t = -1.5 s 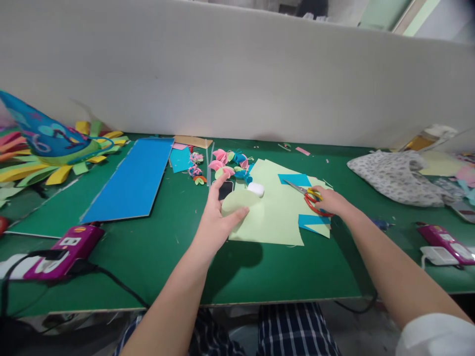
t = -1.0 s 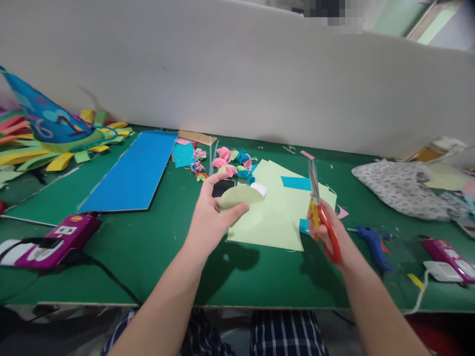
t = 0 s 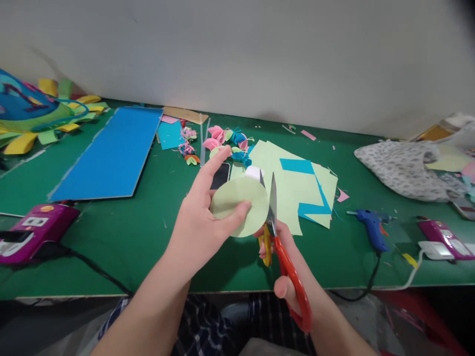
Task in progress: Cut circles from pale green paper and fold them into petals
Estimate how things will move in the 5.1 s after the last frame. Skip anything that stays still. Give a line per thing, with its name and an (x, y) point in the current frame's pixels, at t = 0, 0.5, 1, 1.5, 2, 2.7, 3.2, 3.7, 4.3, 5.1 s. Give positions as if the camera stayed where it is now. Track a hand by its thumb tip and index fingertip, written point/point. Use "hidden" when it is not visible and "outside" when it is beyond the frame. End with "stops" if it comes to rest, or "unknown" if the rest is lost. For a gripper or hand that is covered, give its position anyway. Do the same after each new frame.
pale green paper circle: (240, 207) (241, 206) (239, 206) (239, 208) (238, 208) (237, 211) (234, 207) (231, 203) (232, 190) (251, 213)
scissors with red and yellow handles: (275, 241) (276, 240) (276, 242) (277, 244) (278, 245) (280, 248) (283, 250) (283, 251) (283, 251) (288, 248)
left hand: (250, 206)/(227, 151) (252, 205)/(229, 152) (251, 202)/(229, 151) (253, 202)/(235, 153) (251, 205)/(236, 155) (251, 208)/(240, 158) (248, 205)/(233, 156) (245, 200)/(228, 153) (245, 190)/(220, 150) (262, 211)/(250, 162)
right hand: (284, 300)/(257, 224) (283, 292)/(258, 227) (282, 293)/(260, 233) (289, 296)/(263, 230) (292, 299)/(263, 232) (291, 300)/(267, 238) (290, 299)/(269, 241) (286, 293)/(267, 242) (275, 274)/(268, 242) (276, 251)/(269, 245)

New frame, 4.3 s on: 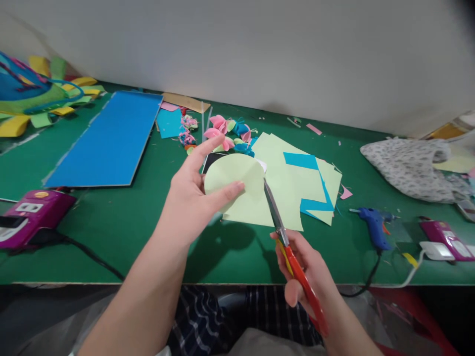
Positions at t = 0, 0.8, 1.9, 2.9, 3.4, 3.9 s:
pale green paper circle: (234, 182) (254, 207) (245, 209) (250, 197) (259, 205) (255, 202)
left hand: (248, 182)/(223, 139) (266, 205)/(254, 153) (259, 208)/(253, 156) (263, 194)/(240, 148) (272, 201)/(250, 157) (267, 199)/(243, 153)
right hand: (277, 271)/(269, 237) (279, 247)/(270, 240) (300, 301)/(271, 236) (282, 238)/(271, 233) (303, 271)/(273, 238) (285, 249)/(270, 231)

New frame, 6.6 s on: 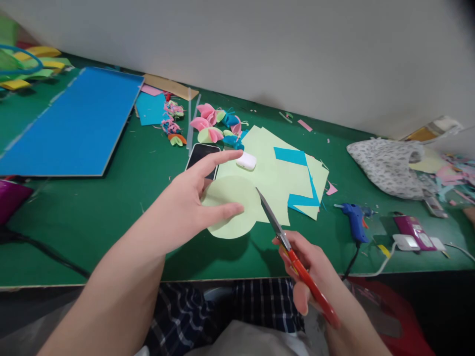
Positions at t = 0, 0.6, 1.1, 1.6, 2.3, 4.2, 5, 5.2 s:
pale green paper circle: (230, 207) (236, 184) (255, 202) (238, 179) (233, 182) (246, 191) stops
scissors with red and yellow handles: (289, 252) (302, 233) (295, 202) (289, 225) (270, 253) (277, 243) stops
left hand: (247, 205)/(244, 154) (241, 190)/(229, 145) (260, 205)/(252, 162) (247, 180)/(229, 147) (240, 184)/(219, 140) (252, 193)/(235, 157) (252, 193)/(235, 154) (252, 192)/(234, 152)
right hand: (276, 263)/(270, 244) (314, 252)/(284, 221) (271, 209)/(281, 195) (291, 257)/(273, 211) (275, 272)/(249, 237) (294, 318)/(250, 221) (291, 300)/(254, 227) (293, 295)/(255, 229)

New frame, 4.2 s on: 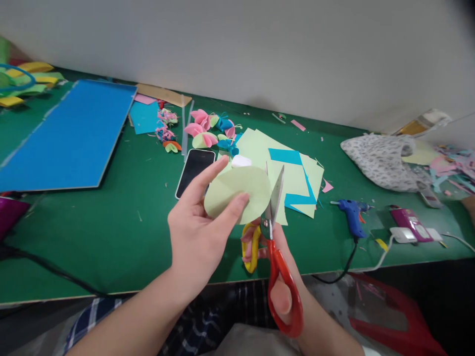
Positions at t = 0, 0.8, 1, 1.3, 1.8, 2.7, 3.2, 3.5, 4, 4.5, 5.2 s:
pale green paper circle: (237, 195) (237, 196) (236, 195) (234, 194) (228, 191) (222, 192) (227, 200) (227, 200) (225, 200) (221, 202) (220, 205)
scissors with red and yellow handles: (270, 243) (271, 242) (271, 242) (271, 242) (272, 246) (270, 249) (270, 247) (271, 247) (273, 249) (275, 250) (281, 252)
left hand: (244, 196)/(225, 162) (244, 196)/(225, 159) (244, 195)/(224, 157) (242, 193)/(221, 153) (239, 191)/(214, 143) (233, 186)/(208, 138) (239, 195)/(215, 139) (239, 195)/(213, 139) (240, 197)/(217, 139) (239, 201)/(221, 138) (238, 205)/(226, 143)
right hand: (285, 315)/(245, 223) (283, 298)/(250, 229) (284, 293)/(251, 230) (288, 298)/(252, 231) (294, 298)/(255, 234) (261, 260)/(252, 237) (282, 313)/(248, 237) (297, 300)/(253, 237) (262, 250)/(256, 239) (264, 240)/(257, 243) (277, 293)/(264, 247)

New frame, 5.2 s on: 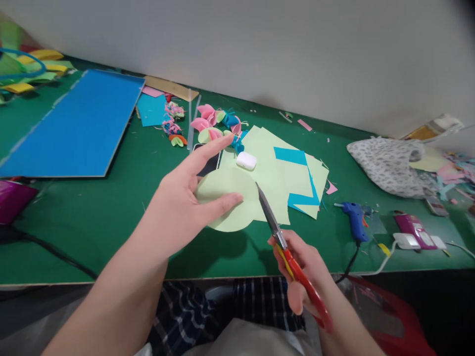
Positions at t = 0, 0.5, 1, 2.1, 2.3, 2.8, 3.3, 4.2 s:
pale green paper circle: (227, 200) (234, 208) (239, 212) (252, 200) (238, 182) (229, 179) stops
scissors with red and yellow handles: (284, 250) (281, 249) (282, 247) (288, 203) (289, 210) (257, 227) stops
left hand: (245, 200)/(236, 137) (250, 207)/(247, 147) (249, 210)/(248, 154) (263, 199)/(254, 164) (250, 184)/(237, 158) (242, 177)/(231, 166) (244, 178)/(234, 168) (243, 177)/(230, 162)
right hand: (281, 291)/(266, 245) (269, 269)/(262, 240) (292, 301)/(265, 236) (266, 208)/(276, 197) (277, 218)/(276, 199) (245, 268)/(242, 212) (243, 260)/(240, 216) (250, 256)/(242, 223)

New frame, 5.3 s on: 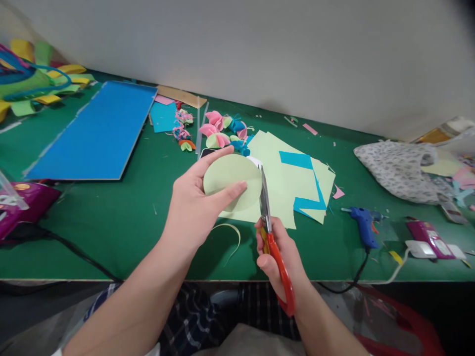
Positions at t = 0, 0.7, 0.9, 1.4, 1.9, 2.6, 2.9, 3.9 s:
pale green paper circle: (232, 183) (231, 184) (231, 184) (230, 185) (228, 185) (253, 208) (246, 195) (233, 194)
scissors with red and yellow handles: (269, 233) (271, 235) (271, 236) (274, 238) (279, 236) (294, 201) (290, 201) (271, 232)
left hand: (246, 181)/(232, 150) (246, 181)/(228, 142) (245, 181)/(228, 142) (245, 183)/(229, 143) (244, 184)/(231, 145) (264, 209)/(259, 171) (260, 193)/(250, 163) (246, 191)/(229, 138)
right hand: (259, 260)/(254, 231) (260, 263)/(256, 234) (262, 264)/(258, 235) (265, 269)/(261, 238) (274, 264)/(266, 237) (268, 207)/(275, 192) (267, 206)/(273, 194) (268, 277)/(253, 218)

